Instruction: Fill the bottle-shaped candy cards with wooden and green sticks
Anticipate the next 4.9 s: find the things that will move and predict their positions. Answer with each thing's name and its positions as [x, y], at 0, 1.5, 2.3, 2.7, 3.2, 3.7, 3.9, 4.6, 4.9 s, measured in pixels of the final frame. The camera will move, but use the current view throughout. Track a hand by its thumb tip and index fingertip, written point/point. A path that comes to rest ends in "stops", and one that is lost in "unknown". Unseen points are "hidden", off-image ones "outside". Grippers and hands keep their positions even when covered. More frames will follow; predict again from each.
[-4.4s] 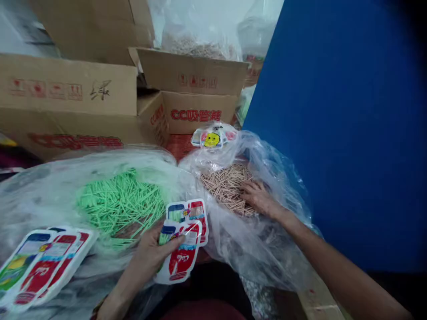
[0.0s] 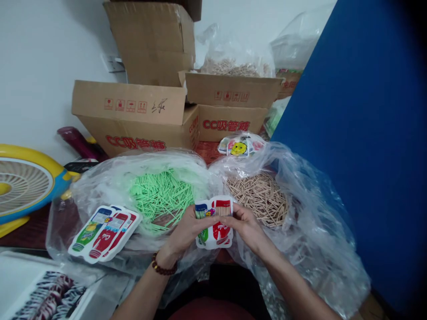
red and green bottle-shaped candy card: [214, 223] [217, 221] [202, 228] stops
left hand: [220, 217]/[219, 212] [216, 217]/[211, 212] [126, 222]/[127, 214] [102, 225]/[93, 219] [102, 223]/[95, 214] [90, 221]/[91, 219] [85, 221]/[87, 221] stops
right hand: [220, 219]/[218, 210] [227, 220]/[223, 212] [192, 215]/[192, 217] [180, 204]/[180, 206] [179, 205]/[181, 206] [181, 200]/[181, 203] [176, 198]/[177, 200] [165, 202]/[165, 205] [164, 199]/[164, 203]

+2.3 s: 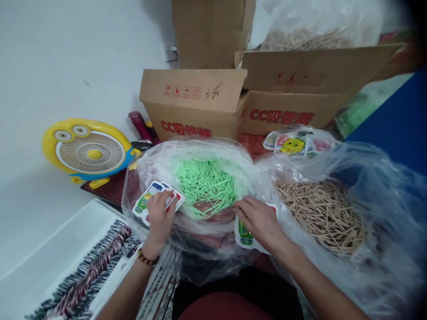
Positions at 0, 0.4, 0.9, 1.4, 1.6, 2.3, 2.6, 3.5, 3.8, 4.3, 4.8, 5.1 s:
left hand: [177, 200]/[176, 193] [156, 197]/[149, 190] [156, 194]/[151, 186] [148, 191]/[148, 190] stops
right hand: [238, 209]/[235, 211] [222, 194]/[221, 196] [220, 195]/[221, 196] [222, 191]/[221, 193] [217, 187]/[218, 190] [208, 189]/[207, 192] [208, 186]/[207, 190] [195, 205]/[194, 197] [202, 212]/[201, 200] [203, 208]/[201, 208] [205, 195]/[206, 198] [202, 196]/[202, 196]

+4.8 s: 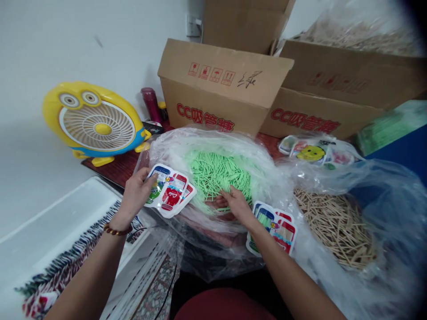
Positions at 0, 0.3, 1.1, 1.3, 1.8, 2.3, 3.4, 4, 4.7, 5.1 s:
red and green bottle-shaped candy card: [166, 188] [167, 190] [165, 187] [163, 186] [157, 179] [200, 218] [227, 259] [230, 259] [247, 271] [249, 256]
bunch of green sticks: [226, 188] [227, 190] [224, 190] [222, 191] [228, 194] [230, 187] [236, 213] [236, 216] [271, 217] [259, 221]
left hand: [157, 175]/[158, 175] [160, 177]/[158, 178] [158, 173]/[159, 173] [155, 170]/[157, 165] [146, 165]/[146, 166] [195, 192]/[188, 200] [226, 221]/[217, 230] [230, 225]/[223, 235] [238, 229]/[230, 242] [239, 225]/[237, 231]
right hand: [220, 190]/[221, 194] [220, 192]/[219, 192] [217, 189]/[216, 194] [217, 192]/[217, 194] [226, 185]/[226, 186] [223, 187]/[219, 191] [236, 217]/[231, 219] [240, 223]/[230, 221] [277, 207]/[270, 206] [262, 218]/[254, 206]

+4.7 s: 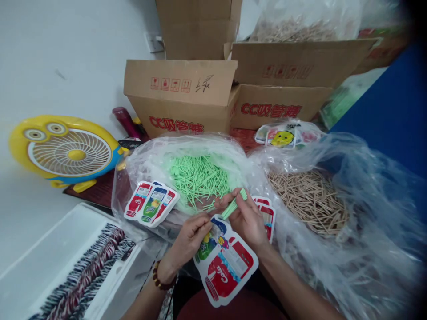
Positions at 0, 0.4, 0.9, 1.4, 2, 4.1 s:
red and green bottle-shaped candy card: [224, 260] [226, 245] [221, 230] [224, 209] [238, 216] [256, 242]
bunch of green sticks: [234, 204] [223, 211] hidden hidden hidden hidden
left hand: [211, 223]/[206, 236] [213, 219]/[213, 225] [209, 210]/[211, 214] [212, 202]/[215, 204] [230, 209]/[231, 207] [266, 231]/[265, 227]
right hand: [236, 195]/[233, 195] [225, 207]/[219, 199] [227, 213]/[219, 206] [236, 198]/[236, 202] [244, 201]/[248, 204] [331, 199]/[327, 202]

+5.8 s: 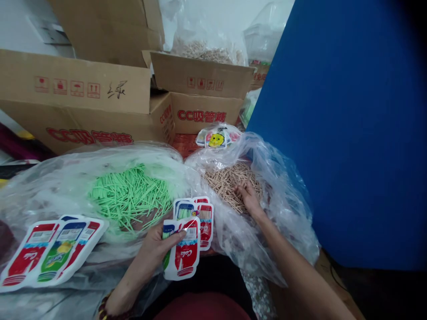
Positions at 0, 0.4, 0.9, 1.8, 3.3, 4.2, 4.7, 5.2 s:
red and green bottle-shaped candy card: [181, 249] [179, 249] [181, 250] [180, 250] [193, 250] [189, 251] [193, 252] [201, 258]
bunch of wooden sticks: hidden hidden hidden [246, 187] hidden [247, 199] [259, 195] [222, 208]
left hand: [186, 232]/[188, 226] [186, 232]/[187, 230] [187, 233]/[188, 228] [186, 233]/[187, 224] [200, 233]/[202, 230] [194, 234]/[197, 228] [200, 235]/[202, 230] [206, 243]/[209, 234]

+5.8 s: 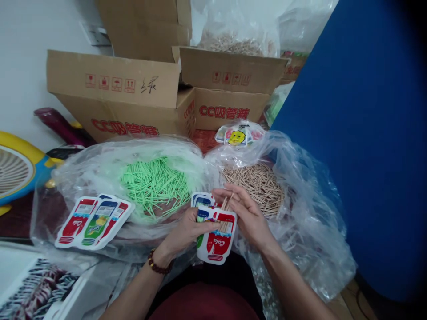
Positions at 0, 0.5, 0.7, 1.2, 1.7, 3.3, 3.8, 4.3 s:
red and green bottle-shaped candy card: [216, 235] [199, 227] [195, 227] [191, 230] [199, 221] [145, 229] stops
red and green bottle-shaped candy card: [87, 222] [87, 222] [87, 222] [87, 222] [87, 222] [87, 221] [79, 227] [81, 233]
bunch of wooden sticks: [224, 210] [215, 217] hidden hidden hidden hidden hidden hidden
left hand: [221, 225]/[220, 221] [214, 214]/[215, 212] [210, 213]/[210, 209] [202, 223]/[202, 218] [196, 220]/[192, 198] [66, 212]/[68, 215] [54, 223]/[61, 215] [58, 229]/[64, 221]
right hand: [231, 201]/[224, 188] [227, 209]/[217, 199] [213, 219]/[211, 208] [207, 226]/[205, 217] [218, 206]/[223, 194] [164, 195]/[164, 190] [164, 189]/[164, 191] [148, 213]/[151, 208]

